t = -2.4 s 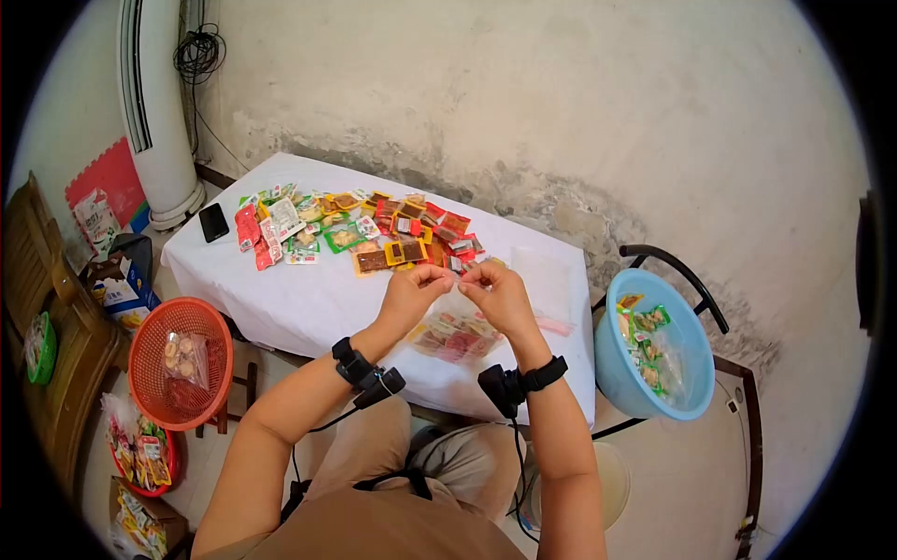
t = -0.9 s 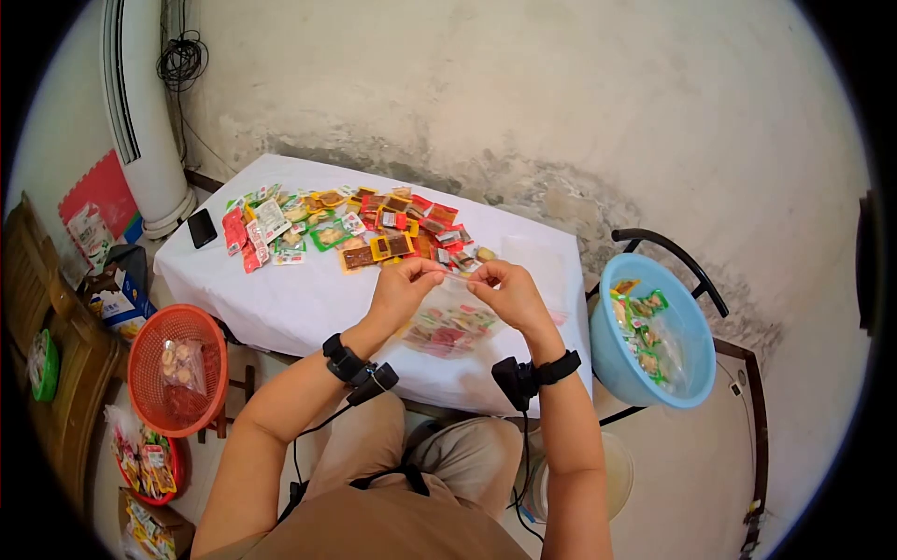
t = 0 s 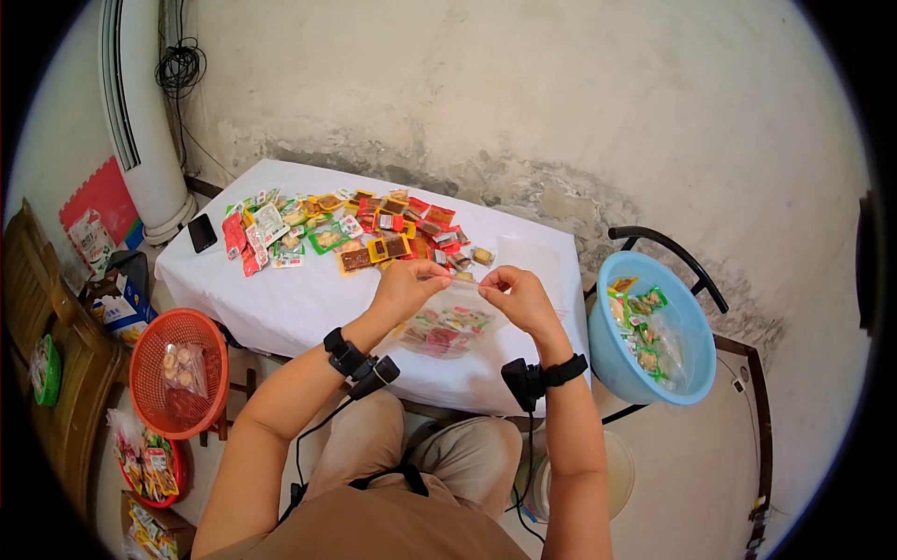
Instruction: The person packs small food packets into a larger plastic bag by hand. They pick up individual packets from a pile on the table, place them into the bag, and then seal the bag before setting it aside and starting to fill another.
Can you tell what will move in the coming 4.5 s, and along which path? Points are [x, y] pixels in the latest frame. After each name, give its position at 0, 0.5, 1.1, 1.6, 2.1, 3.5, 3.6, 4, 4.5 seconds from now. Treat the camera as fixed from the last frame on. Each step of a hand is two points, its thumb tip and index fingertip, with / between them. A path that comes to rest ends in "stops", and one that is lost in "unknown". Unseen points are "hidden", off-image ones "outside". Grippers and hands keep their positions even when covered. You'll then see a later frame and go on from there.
clear zip bag with green and yellow snack packets: [447, 321] [451, 320] [455, 321] [453, 319] [456, 329] [439, 312] [440, 308] [384, 281] [324, 296]
left hand: [448, 280]/[445, 276] [446, 278]/[444, 276] [447, 277]/[446, 276] [445, 276]/[442, 270] [484, 289]/[478, 284] [420, 306]/[428, 289] [423, 310]/[431, 294] [360, 269]/[367, 267] [316, 325]/[314, 318]
right hand: [482, 288]/[486, 287] [513, 295]/[515, 295] [525, 296]/[524, 296] [503, 292]/[504, 292] [493, 293]/[494, 288] [488, 272]/[485, 276] [486, 267]/[482, 272] [423, 242]/[420, 246] [374, 300]/[374, 304]

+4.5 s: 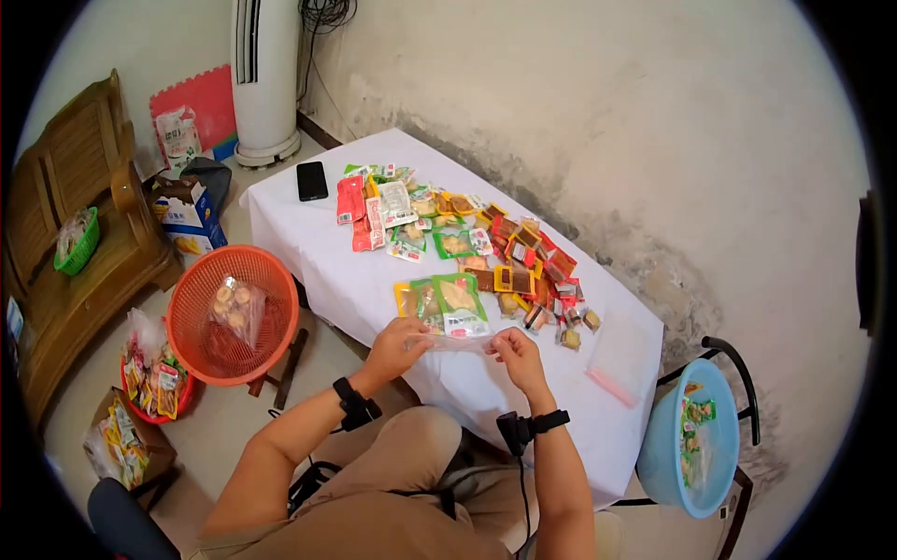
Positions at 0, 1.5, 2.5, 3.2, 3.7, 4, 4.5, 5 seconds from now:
clear zip bag with green and yellow snack packets: [446, 311] [566, 406] [621, 444] [618, 445] [629, 444] stops
left hand: [427, 338]/[427, 330] [543, 397]/[546, 375] [535, 383]/[542, 377] stops
right hand: [496, 334]/[492, 337] [580, 417]/[580, 401] [636, 451]/[634, 438] [629, 453]/[645, 447] [669, 435]/[682, 423] [635, 379]/[641, 368] [612, 380]/[611, 379] [617, 381]/[616, 379]

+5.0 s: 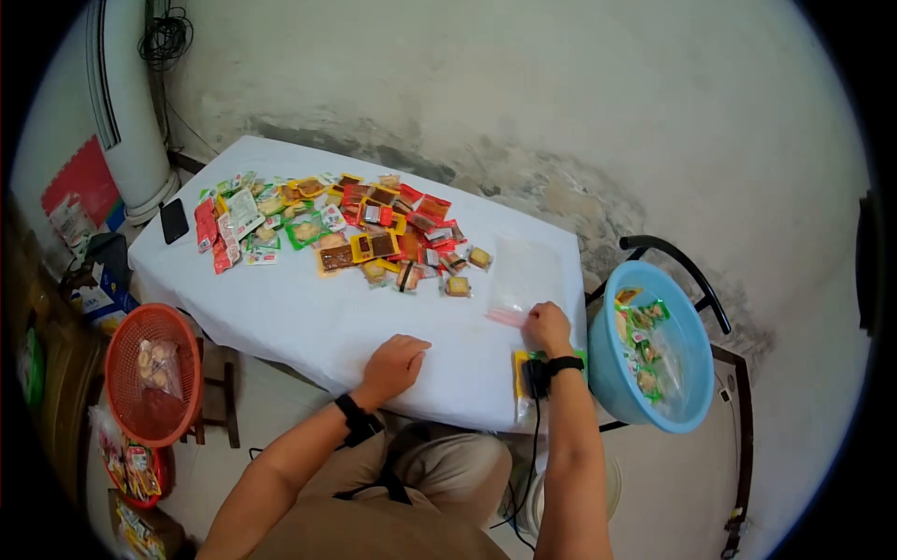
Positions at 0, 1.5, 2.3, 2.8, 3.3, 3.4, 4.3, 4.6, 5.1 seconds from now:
clear zip bag with pink seal: [526, 280] [445, 304] [457, 322] [455, 324] [451, 324] [453, 323] [463, 323] [443, 339] [433, 344]
small yellow cake in clear wrapper: [374, 273] [374, 273] [374, 273] [375, 282] [375, 292] [370, 305] [435, 328] [430, 332] [422, 338]
left hand: [420, 351]/[426, 345] [432, 343]/[430, 322] [345, 275]/[351, 262] [368, 280]/[381, 271] [368, 295]/[375, 282] [367, 311]/[371, 293] [445, 331]/[453, 309] [451, 336]/[454, 308] [453, 321]/[450, 299]
right hand: [532, 315]/[531, 313] [438, 340]/[443, 338] [467, 355]/[467, 348] [462, 360]/[465, 351] [461, 359]/[463, 354] [461, 359]/[462, 354] [427, 370]/[426, 352] [430, 376]/[429, 365] [408, 400]/[405, 391]

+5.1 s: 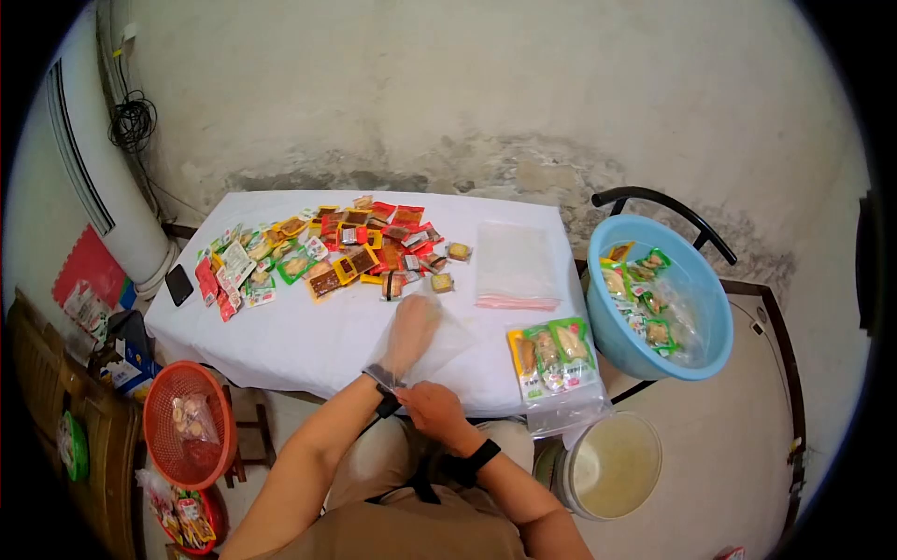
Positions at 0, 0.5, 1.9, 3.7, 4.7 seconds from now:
clear zip bag with pink seal: [419, 340] [405, 366] [428, 347] [424, 350] [405, 371]
small yellow cake in clear wrapper: [411, 337] [404, 344] [448, 317] [438, 320] [429, 329]
small brown striped snack in clear wrapper: [392, 286] [392, 286] [370, 285] hidden hidden
left hand: [438, 316]/[431, 295] [403, 400]/[413, 365] [384, 294]/[373, 282] [471, 347]/[471, 341] [315, 409]/[314, 387]
right hand: [405, 396]/[399, 389] [412, 385]/[408, 376] [435, 379]/[438, 370] [432, 382]/[432, 381] [425, 389]/[432, 361]

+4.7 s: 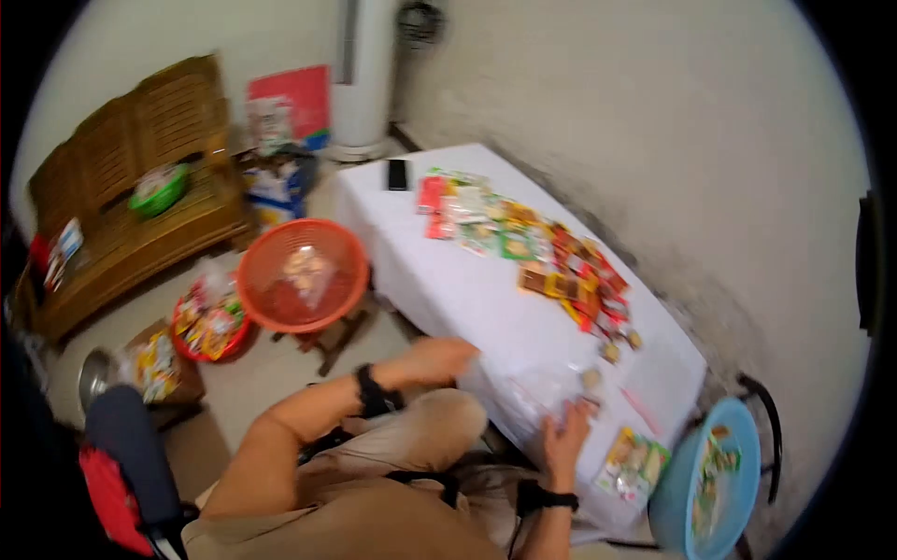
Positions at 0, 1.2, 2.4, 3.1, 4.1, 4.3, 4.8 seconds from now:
clear zip bag with pink seal: [544, 393] [571, 394] [586, 390] [585, 393] [583, 388] stops
small yellow cake in clear wrapper: [610, 351] [612, 356] [556, 404] hidden [590, 372] stops
left hand: [464, 365]/[478, 348] [604, 360]/[615, 351] [546, 412]/[575, 394] [563, 402]/[581, 397] [542, 406]/[554, 405] [598, 325]/[605, 320] [612, 344]/[631, 334]
right hand: [546, 417]/[567, 402] [562, 416]/[572, 409] [575, 414]/[577, 410] [551, 420]/[555, 414] [569, 414]/[575, 410] [561, 415]/[567, 409] [557, 418]/[564, 413]

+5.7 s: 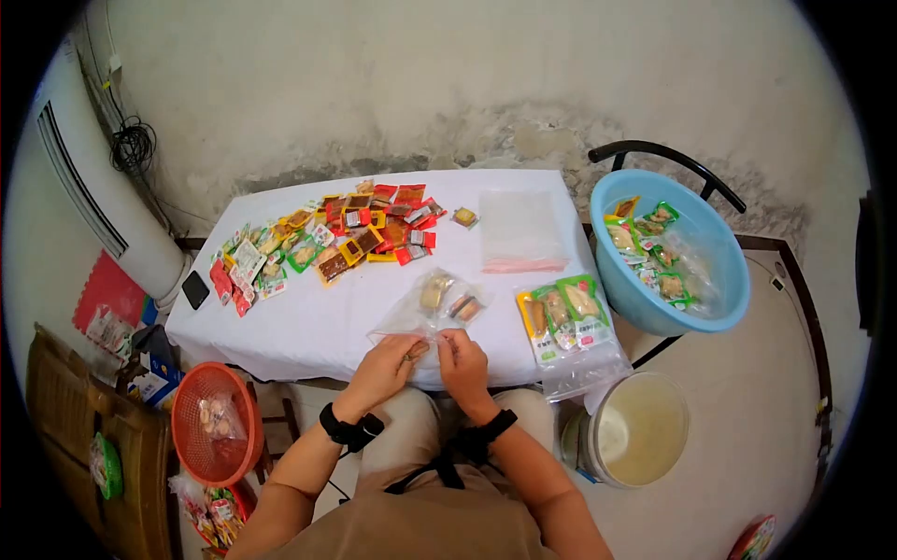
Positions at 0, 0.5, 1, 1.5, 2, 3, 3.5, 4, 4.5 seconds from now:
clear zip bag with pink seal: [428, 311] [432, 322] [424, 323] [411, 320] [409, 320] [414, 324] [415, 319] [401, 323] [384, 327]
small yellow cake in clear wrapper: [440, 284] [436, 282] [432, 281] [428, 279] [423, 282] [425, 289] [426, 285] [413, 284] [410, 281]
small brown striped snack in clear wrapper: [465, 308] [465, 313] [461, 312] [453, 308] [449, 311] [449, 319] [446, 317] [443, 314] [437, 307]
small yellow cake in clear wrapper: [430, 298] [425, 297] [420, 295] [415, 294] [409, 298] [408, 305] [402, 302] [396, 299] [395, 297]
small brown striped snack in clear wrapper: [416, 350] [456, 302] [452, 296] [444, 291] [439, 294] [440, 304] [437, 299] [434, 294] [426, 289]
small yellow cake in clear wrapper: [465, 217] [465, 217] [465, 217] [459, 217] [379, 361] [398, 364] [456, 305] [420, 319] [415, 317]
left hand: [410, 357]/[421, 334] [451, 311]/[450, 281] [427, 336]/[428, 312] [384, 373]/[386, 348] [364, 365]/[387, 348] [395, 359]/[395, 347] [445, 312]/[448, 290] [374, 376]/[386, 355] [312, 277]/[314, 266]
right hand: [440, 338]/[443, 334] [423, 358]/[423, 349] [451, 227]/[457, 209] [454, 219]/[465, 211] [383, 380]/[389, 345] [399, 353]/[402, 350] [401, 350]/[402, 345] [398, 349]/[401, 343] [398, 357]/[400, 346]

